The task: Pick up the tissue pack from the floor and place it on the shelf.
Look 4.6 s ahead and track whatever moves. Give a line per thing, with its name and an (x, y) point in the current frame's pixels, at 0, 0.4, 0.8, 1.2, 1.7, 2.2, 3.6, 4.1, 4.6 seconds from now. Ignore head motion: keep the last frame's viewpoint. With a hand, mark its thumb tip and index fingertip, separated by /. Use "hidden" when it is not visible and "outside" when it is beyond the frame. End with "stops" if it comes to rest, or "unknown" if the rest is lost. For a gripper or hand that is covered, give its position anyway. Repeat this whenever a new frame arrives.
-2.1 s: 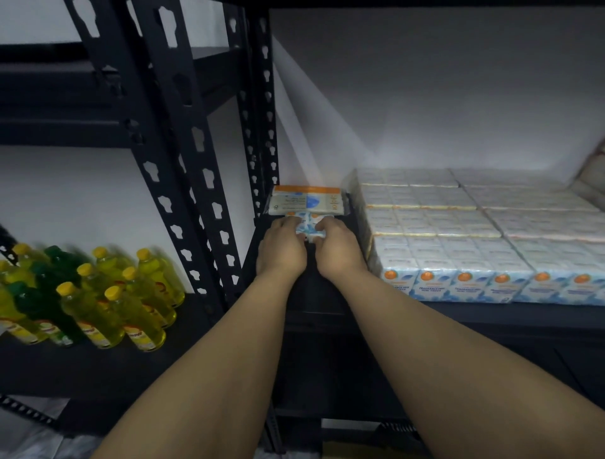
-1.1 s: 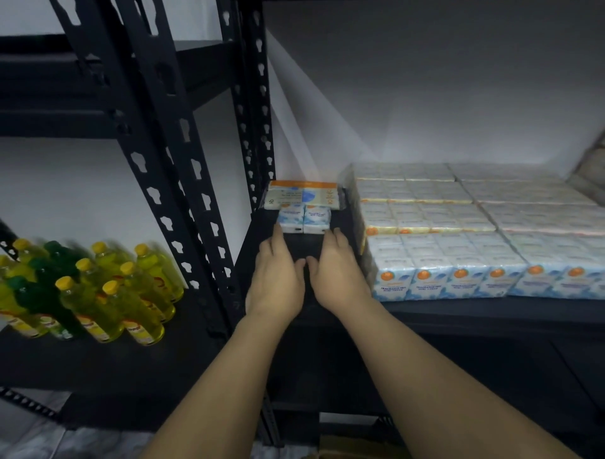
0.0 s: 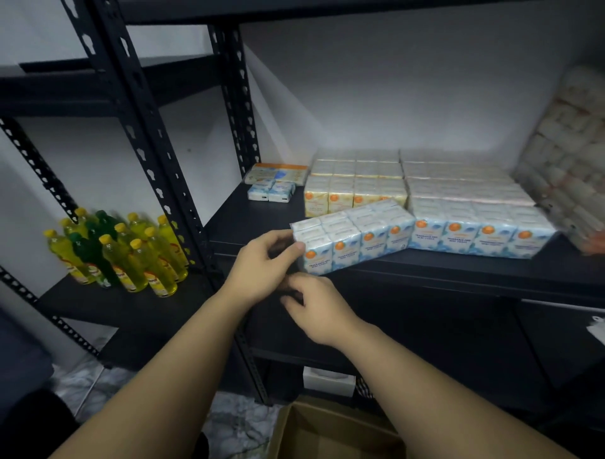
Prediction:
blue tissue multipack: (353, 236) (352, 231) (355, 223) (353, 223) (355, 220) (352, 219) (358, 225) stops
left hand: (299, 244)/(300, 232) (318, 247)/(314, 218) (317, 224)/(304, 200) (316, 225)/(303, 203) (350, 222)/(333, 188) (352, 221)/(321, 184) outside outside outside
right hand: (284, 297)/(274, 291) (339, 271)/(334, 250) (373, 249)/(377, 225) (404, 234)/(412, 220) (419, 232)/(441, 207) (425, 231)/(445, 200) outside outside outside

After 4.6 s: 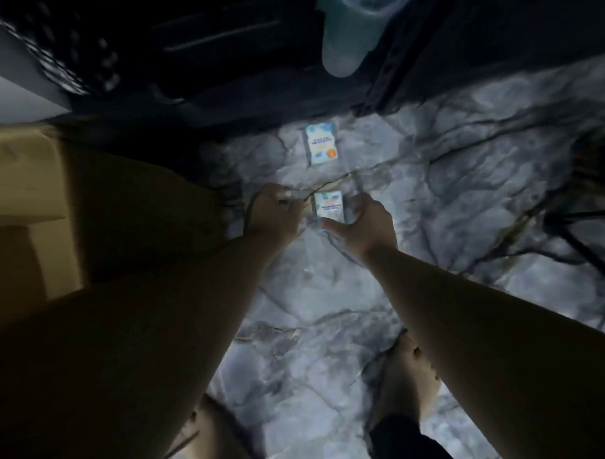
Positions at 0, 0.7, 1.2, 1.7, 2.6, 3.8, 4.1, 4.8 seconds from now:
small blue-white tissue pack: (321, 143) (327, 141) (340, 199) hidden hidden hidden hidden hidden
small blue-white tissue pack: (329, 207) (381, 193) (440, 217) hidden hidden hidden hidden hidden
left hand: (297, 201)/(286, 198) (346, 158)/(313, 126) (359, 227)/(325, 164) unknown
right hand: (316, 222)/(345, 207) (364, 212)/(387, 196) (400, 245)/(432, 217) unknown

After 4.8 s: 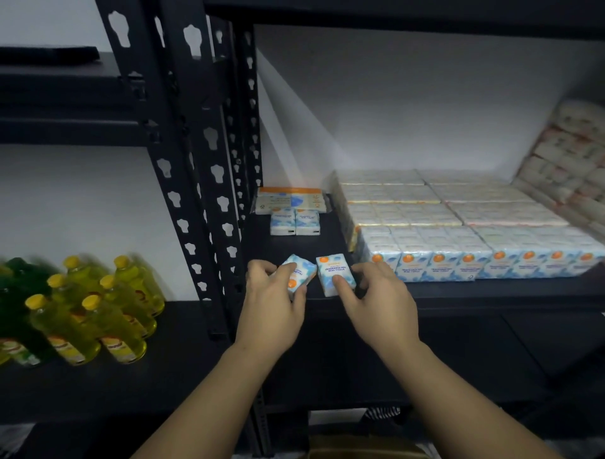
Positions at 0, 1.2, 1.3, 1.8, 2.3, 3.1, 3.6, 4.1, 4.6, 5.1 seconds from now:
small blue-white tissue pack: (299, 273) (301, 270) (300, 270) (292, 263) (284, 243) stops
small blue-white tissue pack: (335, 274) (341, 274) (337, 273) (318, 262) (309, 241) stops
left hand: (302, 283)/(292, 259) (305, 285)/(296, 257) (304, 285)/(295, 262) (296, 275)/(287, 256) (285, 256)/(279, 240) (283, 254)/(277, 237) (296, 268)/(278, 240) (298, 275)/(285, 246) (298, 267)/(281, 245) (294, 265)/(280, 244)
right hand: (339, 276)/(351, 268) (342, 288)/(339, 275) (341, 287)/(336, 274) (319, 274)/(318, 261) (310, 254)/(309, 243) (310, 251)/(309, 241) (313, 262)/(323, 238) (312, 275)/(321, 245) (307, 270)/(316, 244) (306, 271)/(315, 242)

